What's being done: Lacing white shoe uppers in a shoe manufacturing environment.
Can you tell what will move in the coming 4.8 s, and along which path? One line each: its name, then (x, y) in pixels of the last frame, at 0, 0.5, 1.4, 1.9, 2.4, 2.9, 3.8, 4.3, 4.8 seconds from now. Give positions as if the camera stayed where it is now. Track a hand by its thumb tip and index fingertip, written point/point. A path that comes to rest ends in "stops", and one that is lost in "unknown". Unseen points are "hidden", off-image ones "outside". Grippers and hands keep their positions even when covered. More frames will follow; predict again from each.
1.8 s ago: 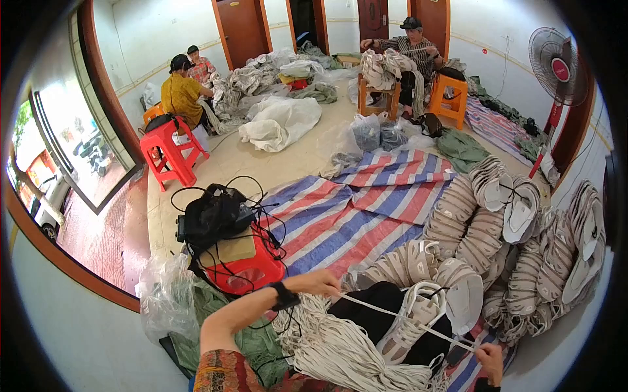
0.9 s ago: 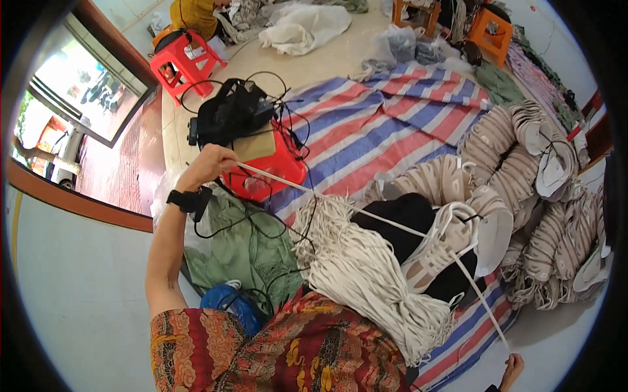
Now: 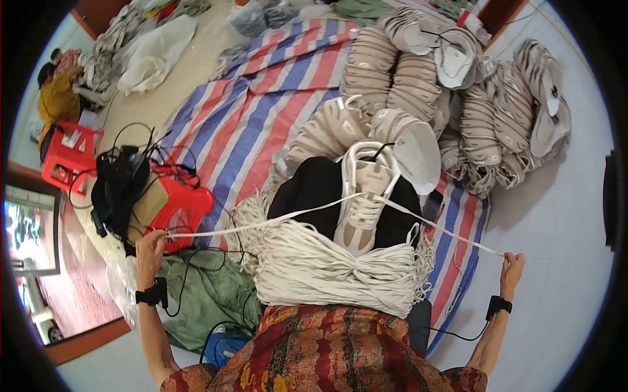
white and beige shoe upper: (365, 199) (365, 199) (366, 200) (366, 199) (365, 200) (366, 197) (363, 194) (357, 193) (355, 186)
left hand: (162, 237)/(163, 234) (230, 215)/(229, 211) (366, 178)/(370, 180) (373, 190)/(374, 191) (372, 191)/(372, 193) (373, 182)/(375, 183) (372, 193)/(374, 192) (362, 170)/(358, 176) (359, 161)/(356, 166)
right hand: (507, 259)/(508, 256) (499, 257)/(501, 255) (387, 204)/(383, 205) (382, 205)/(380, 203) (382, 204)/(381, 203) (383, 202)/(379, 202) (376, 197)/(378, 205) (407, 250)/(412, 247) outside

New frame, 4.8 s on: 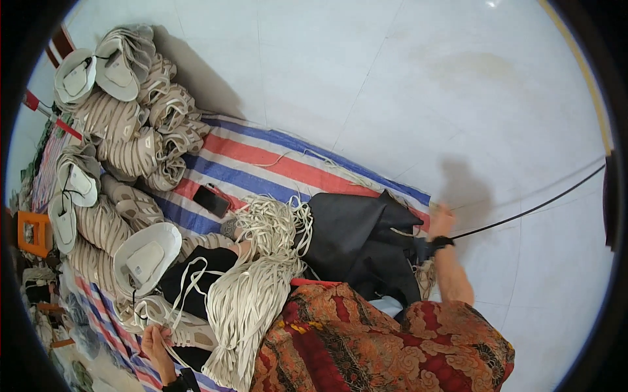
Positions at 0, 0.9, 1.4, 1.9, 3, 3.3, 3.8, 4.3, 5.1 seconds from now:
long thin dark rod: (535, 209) hidden hidden (159, 164) outside (136, 319) (133, 334) outside outside
left hand: (153, 327)/(159, 326) (166, 315)/(170, 312) (163, 310)/(169, 306) (155, 356)/(144, 353) (150, 382)/(155, 370) outside/(130, 386) (122, 378)/(124, 372) outside/(121, 387) (194, 337)/(187, 323)
right hand: (441, 203)/(445, 210) (353, 88)/(357, 90) (376, 88)/(376, 93) (286, 131)/(293, 143) (245, 280)/(203, 273) (254, 186)/(232, 165) (271, 108)/(261, 77) (276, 218)/(271, 215) (310, 218)/(303, 214)

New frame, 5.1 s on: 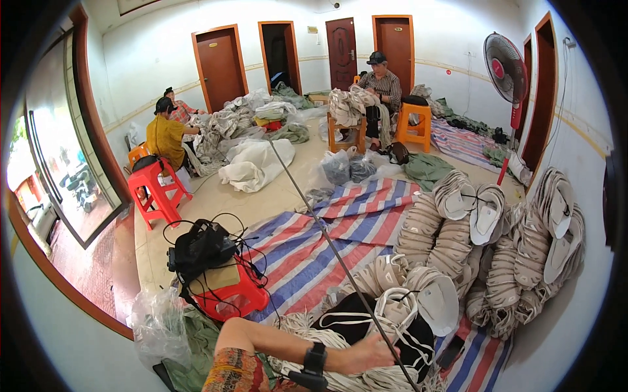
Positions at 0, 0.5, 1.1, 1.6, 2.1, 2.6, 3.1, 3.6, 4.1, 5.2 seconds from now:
long thin dark rod: (339, 258) (335, 248) (360, 250) (375, 243) (233, 88) hidden hidden hidden hidden hidden
left hand: (390, 352)/(395, 343) (406, 383)/(415, 371) (417, 389)/(420, 391) outside (216, 192)/(226, 186) (362, 279)/(370, 280) (350, 295)/(356, 295) (339, 309)/(341, 310) (367, 305)/(368, 301) (380, 324)/(375, 322)
right hand: outside outside outside outside (458, 308)/(470, 290) (460, 379)/(466, 370) (446, 384)/(449, 378) outside/(444, 391) (418, 364)/(423, 353) (400, 339)/(402, 335)

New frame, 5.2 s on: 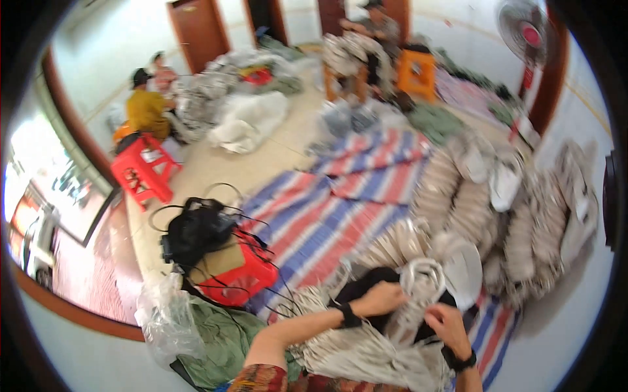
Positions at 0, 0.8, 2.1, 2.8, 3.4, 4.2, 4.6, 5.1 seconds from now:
white flat shoelace: (414, 307) (413, 288) (407, 303) (404, 298) (404, 297) (426, 302) (425, 309) (422, 313)
left hand: (401, 298)/(395, 295) (328, 320)/(332, 318) (390, 295)/(391, 296) (393, 291)/(388, 291) (395, 289)/(393, 286) (416, 287)/(420, 285) (418, 301)/(420, 297) (421, 299)/(420, 296)
right hand: (425, 317)/(426, 311) (377, 331)/(376, 328) (416, 299)/(417, 289) (402, 309)/(403, 293) (401, 293)/(403, 292) (426, 306)/(429, 302) (426, 307)/(427, 308) (428, 311)/(429, 311)

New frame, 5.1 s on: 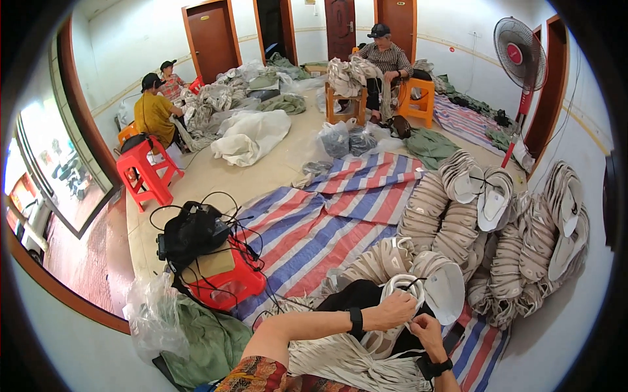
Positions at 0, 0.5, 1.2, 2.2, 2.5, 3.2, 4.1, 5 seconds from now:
white flat shoelace: (404, 324) (398, 302) (395, 307) (406, 305) (405, 303) (395, 305) stops
left hand: (405, 312)/(404, 309) (396, 298)/(396, 293) (403, 286)/(405, 282) (414, 282)/(414, 282) (414, 288)/(416, 285) (280, 225)/(281, 221) (376, 304)/(379, 300) (382, 292)/(382, 284)
right hand: (412, 325)/(413, 325) (399, 304)/(401, 296) (406, 311)/(408, 307) (438, 266)/(437, 264) (425, 283)/(427, 272) (534, 331)/(534, 328) (405, 316)/(410, 310) (411, 309)/(414, 312)

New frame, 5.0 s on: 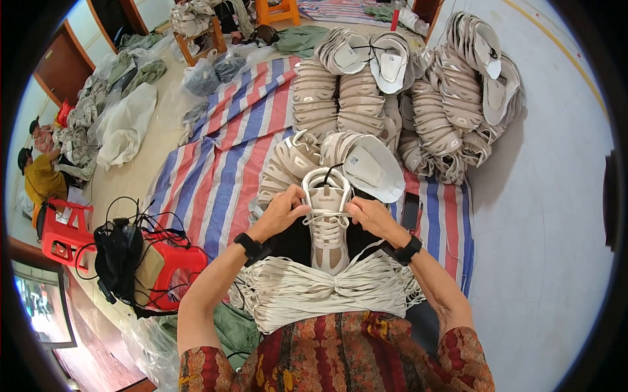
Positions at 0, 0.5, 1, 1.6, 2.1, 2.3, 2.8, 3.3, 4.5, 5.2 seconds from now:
white flat shoelace: (327, 213) (320, 218) (321, 217) (322, 221) (331, 222) (333, 222) (334, 224) (325, 222) (318, 224) (329, 224)
left hand: (305, 206)/(301, 197) (234, 244)/(234, 240) (180, 257)/(181, 255) (268, 189)/(271, 183) (327, 200)/(331, 201) (331, 201)/(334, 203) (336, 201)/(340, 203) (300, 201)/(304, 198) (303, 211)/(301, 210) (314, 204)/(317, 198)
right hand: (346, 209)/(352, 210) (436, 216)/(432, 214) (467, 233)/(467, 230) (363, 219)/(361, 208) (345, 215)/(343, 216) (347, 213)/(347, 216) (348, 213)/(349, 214) (342, 212)/(345, 204) (323, 207)/(325, 205) (344, 216)/(333, 197)

